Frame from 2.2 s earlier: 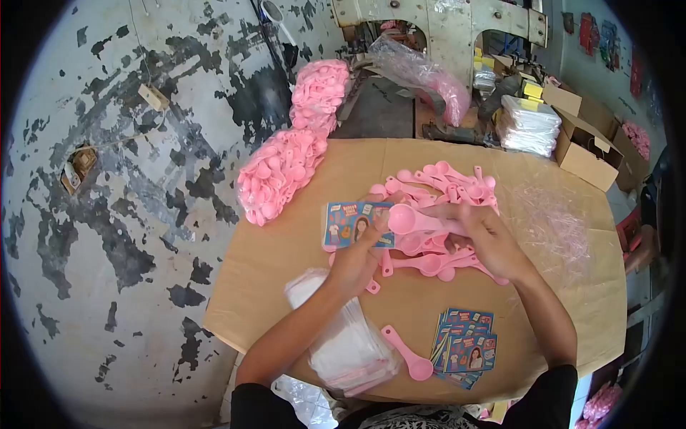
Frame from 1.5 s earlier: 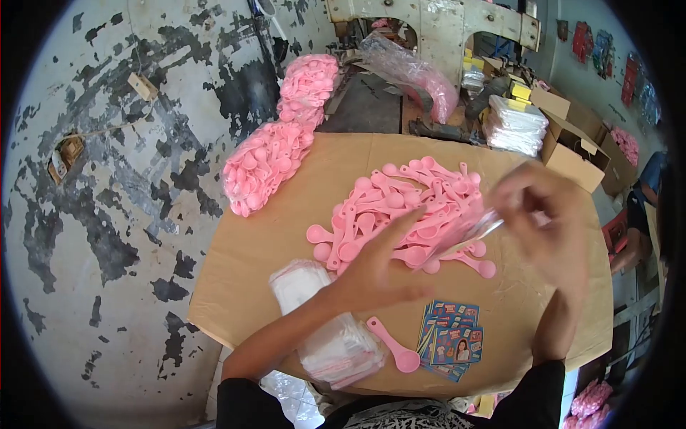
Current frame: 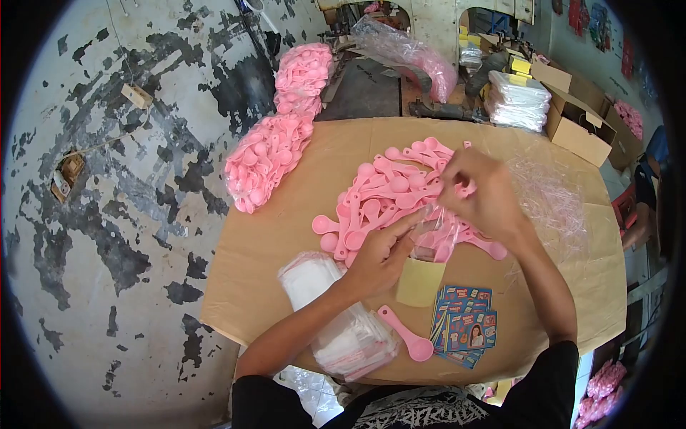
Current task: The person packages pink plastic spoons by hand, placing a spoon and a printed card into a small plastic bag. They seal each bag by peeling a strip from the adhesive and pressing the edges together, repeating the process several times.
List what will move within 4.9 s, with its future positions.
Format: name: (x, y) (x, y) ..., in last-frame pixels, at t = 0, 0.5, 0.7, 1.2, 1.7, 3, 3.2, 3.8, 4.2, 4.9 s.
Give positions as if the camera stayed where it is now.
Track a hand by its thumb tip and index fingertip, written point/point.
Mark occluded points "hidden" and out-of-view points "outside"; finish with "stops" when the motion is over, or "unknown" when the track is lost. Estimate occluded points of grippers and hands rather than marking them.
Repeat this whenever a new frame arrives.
clear plastic bag: (427, 263) (412, 249) (414, 247) (402, 259) (418, 250) (535, 344) (536, 386) hidden hidden hidden
blue printed card with yellow back: (420, 283) (410, 267) (412, 263) (397, 270) (418, 261) (532, 351) (534, 390) hidden hidden hidden
pink plastic spoon: (426, 251) (416, 233) (427, 232) (420, 241) (428, 228) hidden hidden hidden hidden hidden
clear plastic bag: hidden hidden hidden hidden hidden hidden hidden (324, 317) (324, 316) (434, 359)
left hand: (415, 234)/(425, 207) (406, 213)/(417, 204) (404, 210)/(418, 204) (405, 214)/(414, 199) (409, 216)/(421, 212) outside outside unknown
right hand: (448, 190)/(454, 187) (541, 158)/(539, 146) (476, 203)/(466, 188) (427, 243)/(419, 227) (440, 226)/(428, 215) (551, 324)/(544, 315) (555, 368)/(549, 360) (342, 333)/(363, 312) (352, 322)/(362, 309) (429, 365)/(426, 352)

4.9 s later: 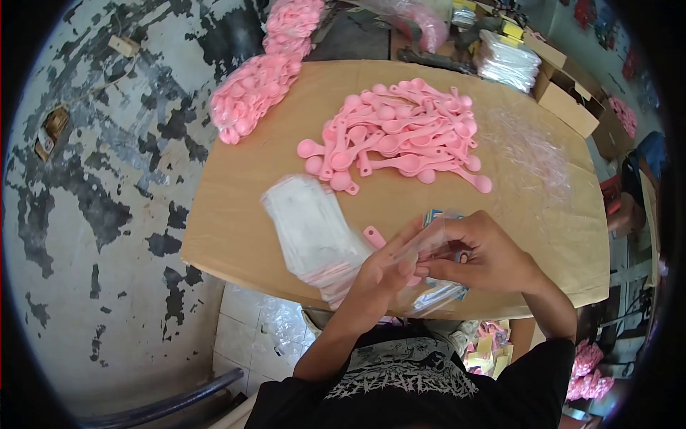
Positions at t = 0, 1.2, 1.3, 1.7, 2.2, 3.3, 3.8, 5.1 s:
pink plastic spoon: (378, 240) (378, 240) (378, 240) (378, 240) (378, 240) (378, 240) (391, 250) (435, 107)
clear plastic bag: (431, 263) (377, 80) (364, 77) (333, 93) (366, 116) (369, 119) (335, 112) (424, 102)
blue printed card with yellow back: hidden (468, 129) (455, 96) (398, 109) (382, 120) (374, 123) (335, 111) (420, 108)
left hand: (407, 261)/(420, 220) (376, 66)/(397, 72) (365, 73)/(384, 77) (337, 89)/(355, 93) (360, 100)/(374, 103) (376, 116)/(373, 92) (343, 100)/(343, 86) (390, 117)/(367, 73)
right hand: (424, 273)/(420, 258) (479, 123)/(470, 123) (464, 96)/(454, 95) (404, 110)/(395, 107) (400, 130)/(390, 131) (399, 133)/(388, 129) (394, 240)/(381, 238) (466, 95)/(467, 98)

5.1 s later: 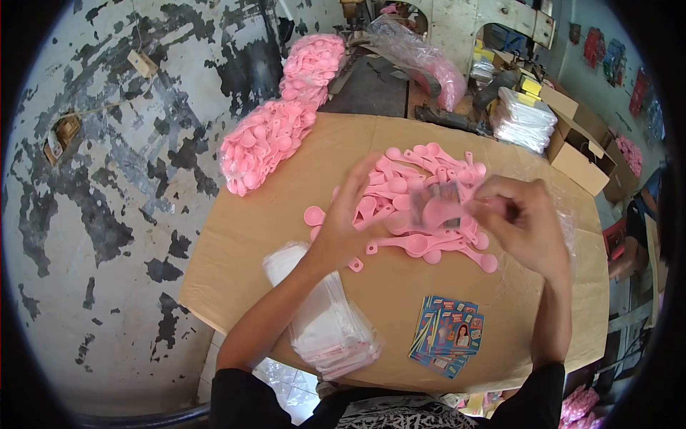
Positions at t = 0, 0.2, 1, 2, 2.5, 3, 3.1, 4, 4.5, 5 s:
pink plastic spoon: (452, 211) (427, 248) (414, 246) (405, 230) (406, 224) (399, 219) (398, 220) hidden hidden hidden
clear plastic bag: (442, 208) (424, 251) (407, 264) (394, 246) (404, 243) (397, 238) (396, 239) stops
blue printed card with yellow back: (436, 207) (430, 223) (407, 278) (391, 265) (403, 256) (394, 253) (394, 254) (392, 244) stops
left hand: (403, 217)/(384, 156) (430, 266)/(429, 220) (401, 217)/(411, 208) (388, 200)/(402, 196) (394, 205)/(412, 203) (388, 201)/(401, 191) (389, 202)/(404, 193) (390, 214)/(405, 209) (382, 215)/(393, 216) (380, 223)/(383, 219)
right hand: (486, 197)/(487, 199) (429, 213)/(435, 217) (418, 223)/(411, 206) (544, 175)/(536, 173) (413, 224)/(409, 201) (413, 226)/(408, 212) (413, 227)/(407, 213) (420, 221)/(407, 207) (429, 227)/(412, 217) (430, 231)/(413, 228)

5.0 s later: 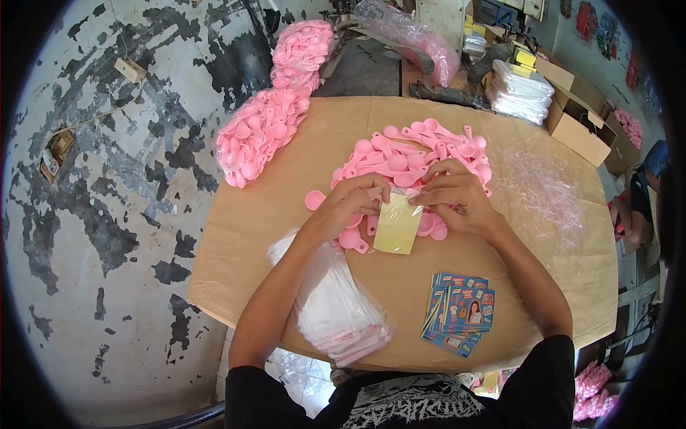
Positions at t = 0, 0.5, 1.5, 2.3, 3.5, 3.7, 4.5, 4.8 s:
clear plastic bag: hidden hidden (331, 295) (373, 302) (376, 283) (421, 326) (352, 326) (363, 329)
blue printed card with yellow back: hidden hidden hidden (467, 309) (428, 316) (407, 322) (324, 331) (333, 333)
left hand: (382, 201)/(385, 196) (389, 208)/(387, 181) (338, 336)/(334, 315) (386, 312)/(401, 288) (430, 320)/(433, 302) (421, 328)/(405, 282) (365, 328)/(344, 297) (374, 329)/(353, 298)
right hand: (434, 206)/(416, 204) (414, 206)/(407, 174) (369, 295)/(381, 297) (478, 305)/(479, 283) (442, 331)/(438, 316) (429, 334)/(428, 324) (468, 244)/(465, 224) (467, 243)/(463, 227)

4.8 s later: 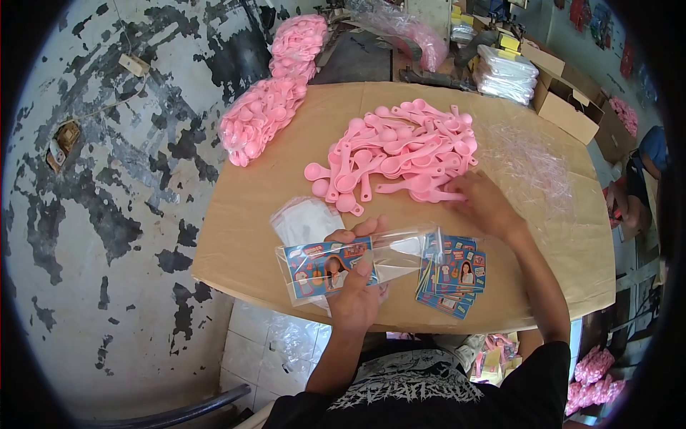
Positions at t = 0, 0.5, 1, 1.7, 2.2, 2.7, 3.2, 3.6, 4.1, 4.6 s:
clear plastic bag: (358, 264) (356, 252) (431, 242) (430, 273) (438, 283) (443, 284) (454, 244) (416, 201) (421, 212) (428, 222)
blue printed card with yellow back: (330, 268) (331, 258) (412, 247) (435, 302) (437, 300) (445, 309) (450, 272) (414, 224) (417, 227) (425, 233)
pink plastic spoon: (437, 193) (469, 237) (430, 244) (436, 272) (442, 274) (446, 291) (459, 240) (424, 194) (429, 194) (431, 201)
left hand: (368, 264)/(347, 233) (353, 251)/(340, 222) (375, 260)/(394, 216) (413, 264)/(418, 241) (424, 251)/(425, 226) (421, 257)/(438, 235) (447, 198)/(465, 181) (402, 152)/(420, 144) (418, 185)/(431, 172) (419, 189)/(433, 180)
right hand: (455, 203)/(451, 189) (490, 241)/(482, 231) (489, 223)/(481, 209) (443, 240)/(435, 219) (443, 242)/(442, 227) (555, 179)/(553, 178) (481, 225)/(470, 194) (436, 187)/(429, 174) (438, 197)/(432, 183) (449, 198)/(437, 184)

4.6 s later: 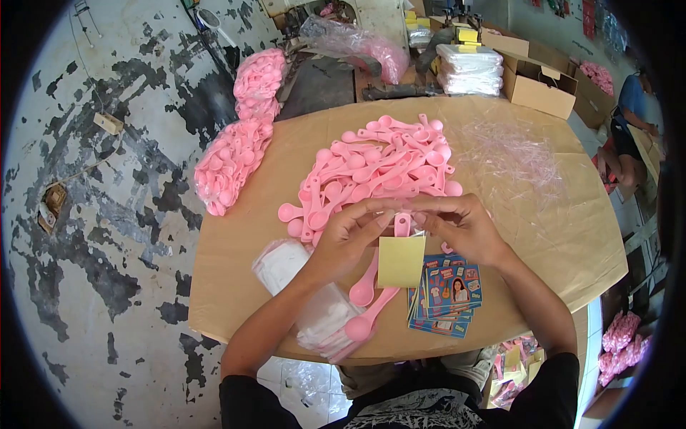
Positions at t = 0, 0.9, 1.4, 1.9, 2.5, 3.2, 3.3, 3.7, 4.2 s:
clear plastic bag: (402, 249) (402, 239) (528, 347) hidden hidden hidden hidden hidden hidden
pink plastic spoon: (402, 226) (401, 214) (528, 348) hidden hidden hidden hidden hidden hidden
clear plastic bag: hidden hidden hidden (307, 294) (319, 313) (344, 296) (346, 290) (347, 280) (369, 291)
blue printed card with yellow back: hidden hidden hidden hidden hidden (436, 244) (423, 268) (404, 285) (372, 292)
left hand: (385, 216)/(401, 203) (391, 241)/(383, 223) (296, 308)/(299, 284) (315, 329)/(315, 313) (306, 317)/(324, 291) (332, 291)/(338, 268) (343, 289)/(345, 265) (361, 283)/(365, 264) (382, 288)/(384, 257)
right hand: (422, 219)/(405, 207) (439, 221)/(422, 199) (530, 297)/(521, 274) (331, 285)/(342, 284) (330, 293)/(320, 282) (447, 260)/(441, 252) (436, 272)/(429, 264) (419, 292)/(412, 282) (405, 290)/(391, 279)

